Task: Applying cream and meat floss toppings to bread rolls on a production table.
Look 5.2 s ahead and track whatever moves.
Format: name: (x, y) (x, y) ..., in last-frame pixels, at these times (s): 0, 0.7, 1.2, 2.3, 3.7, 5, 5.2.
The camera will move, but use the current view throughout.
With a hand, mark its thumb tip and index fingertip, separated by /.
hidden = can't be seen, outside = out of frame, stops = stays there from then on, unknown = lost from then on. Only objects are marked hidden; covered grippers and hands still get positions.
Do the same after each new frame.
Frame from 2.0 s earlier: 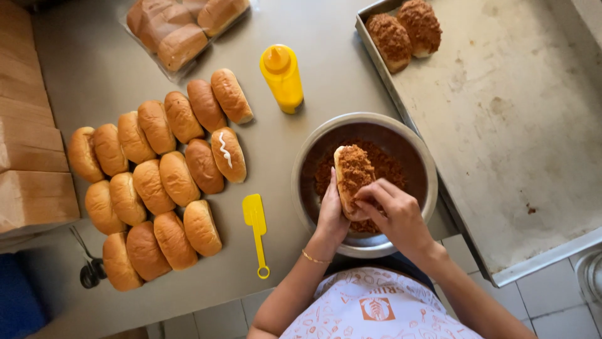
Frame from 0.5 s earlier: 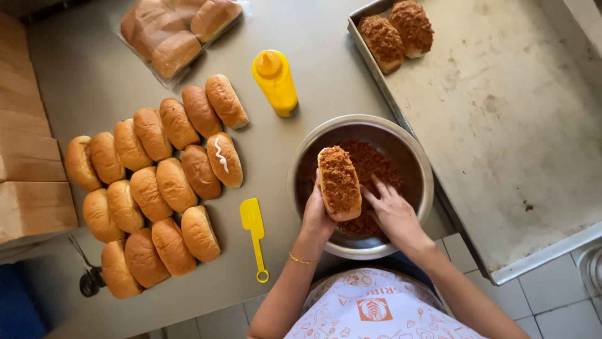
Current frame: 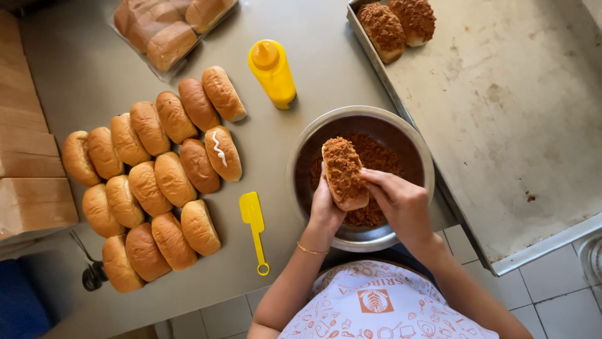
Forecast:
bread roll coated with meat floss: (344, 173) (340, 171) (343, 170) (348, 170) (358, 186) (353, 182) (352, 176)
left hand: (319, 162)/(340, 162) (315, 158)/(337, 159) (318, 159)/(340, 159) (325, 159)/(348, 159) (340, 167)/(350, 162) (332, 164)/(349, 168) (326, 160)/(343, 165)
right hand: (365, 184)/(358, 175) (365, 189)/(359, 184) (363, 188)/(350, 187) (334, 199)/(356, 158) (347, 174)/(366, 120) (339, 187)/(347, 132) (338, 187)/(348, 133)

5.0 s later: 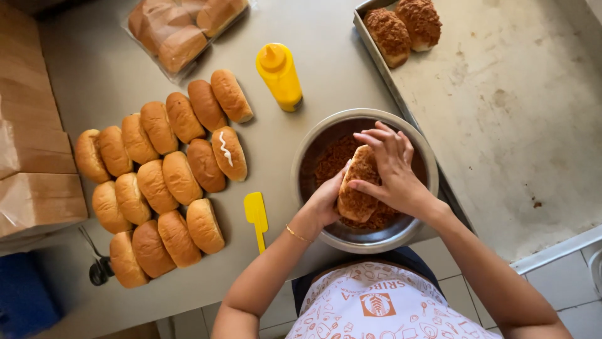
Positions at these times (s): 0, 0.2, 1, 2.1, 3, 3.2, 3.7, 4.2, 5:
bread roll coated with meat floss: (359, 184) (358, 178) (361, 170) (362, 169) (362, 166) (362, 165) (362, 162) (363, 164) (369, 175)
left hand: (339, 165)/(356, 169) (333, 162)/(350, 166) (315, 162)/(333, 168) (339, 150)/(365, 160) (338, 149)/(366, 156) (336, 151)/(365, 156) (335, 150)/(360, 152) (340, 151)/(359, 149) (350, 158)/(364, 157)
right hand: (345, 188)/(355, 133) (344, 187)/(356, 134) (374, 183)/(372, 178) (374, 181)/(374, 181) (381, 176)/(372, 174) (372, 180)/(368, 178) (367, 188)/(368, 186) (350, 190)/(366, 161) (358, 164)/(383, 126)

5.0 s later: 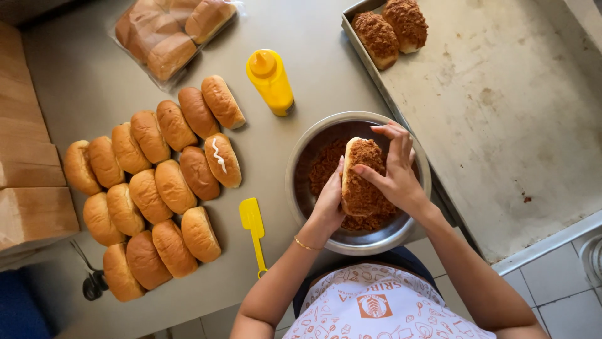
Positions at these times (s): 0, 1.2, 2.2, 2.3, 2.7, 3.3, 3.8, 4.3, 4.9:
bread roll coated with meat floss: (362, 177) (353, 176) (353, 169) (353, 167) (354, 169) (358, 179) (353, 180) (352, 188) (344, 188)
left hand: (342, 161)/(356, 159) (341, 163)/(358, 168) (338, 155)/(350, 155) (338, 155)/(349, 153) (334, 156)/(342, 152) (340, 162)/(355, 160) (336, 161)/(354, 161) (334, 168)/(348, 167) (326, 171)/(336, 169)
right hand: (351, 167)/(373, 129) (342, 171)/(359, 128) (335, 194)/(357, 148) (332, 193)/(353, 150) (335, 183)/(360, 138) (353, 165)/(372, 128) (358, 192)/(376, 143) (360, 202)/(372, 155) (379, 191)/(365, 176)

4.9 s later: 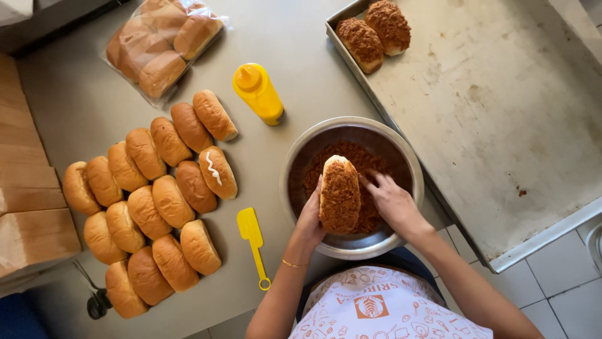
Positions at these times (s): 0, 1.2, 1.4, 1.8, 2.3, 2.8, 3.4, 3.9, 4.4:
bread roll coated with meat floss: (340, 194) (353, 202) (352, 202) (352, 203) hidden hidden hidden hidden (352, 206)
left hand: (321, 179)/(332, 176) (337, 183)/(348, 182) stops
right hand: (375, 195)/(361, 181) (369, 177)/(362, 173) (368, 179)/(364, 179) (364, 181)/(363, 176) (370, 178)/(366, 176) (368, 179)/(364, 175) (365, 182)/(365, 181) (363, 184)/(364, 181) (355, 176)/(365, 150)

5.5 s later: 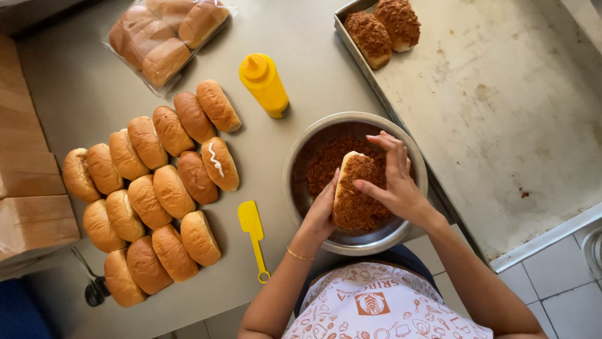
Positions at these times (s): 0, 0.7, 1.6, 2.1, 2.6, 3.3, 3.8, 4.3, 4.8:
bread roll coated with meat floss: (356, 190) (357, 170) (358, 169) (357, 170) (360, 173) (473, 122) (475, 93) (461, 23) (452, 1)
left hand: (340, 169)/(349, 169) (330, 156)/(347, 155) (355, 173)/(329, 151) (344, 181)/(326, 157) (332, 198)/(330, 157) (435, 125)/(441, 108) (432, 81)/(444, 84) (457, 93)/(457, 83) (374, 163)/(375, 149)
right hand: (352, 184)/(369, 137) (364, 214)/(392, 174) (365, 205)/(410, 168) (362, 205)/(405, 169) (367, 208)/(413, 173) (471, 157)/(539, 125) (478, 122)/(534, 86) (452, 52)/(507, 14) (449, 31)/outside

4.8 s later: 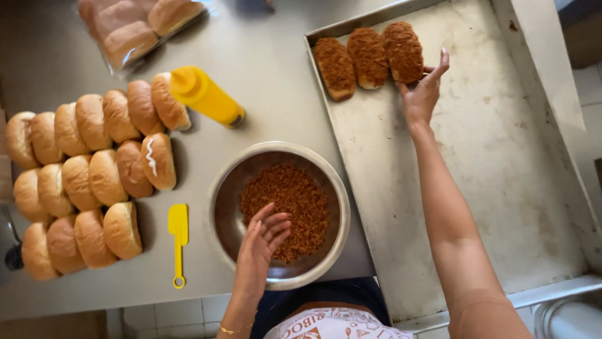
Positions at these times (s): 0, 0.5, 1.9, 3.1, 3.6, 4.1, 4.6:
bread roll coated with meat floss: (403, 53) (393, 63) stops
bread roll with white cream squiggle: (159, 161) (159, 161) (167, 161) (117, 301) (128, 307) (138, 316) (216, 255)
yellow plastic spatula: (179, 241) (179, 241) (179, 241) (195, 245) (222, 249) (214, 284) (369, 158)
left hand: (259, 225)/(273, 206) (242, 229)/(243, 210) (82, 318)/(63, 298) (31, 323)/(74, 298) (51, 332)/(91, 299) outside/(111, 293) (182, 259)/(202, 235)
right hand: (399, 82)/(446, 49) (399, 100)/(442, 71) (142, 195)/(155, 172) (175, 280)/(165, 255) (213, 271)/(209, 260) (219, 298)/(195, 283) (369, 189)/(389, 160)

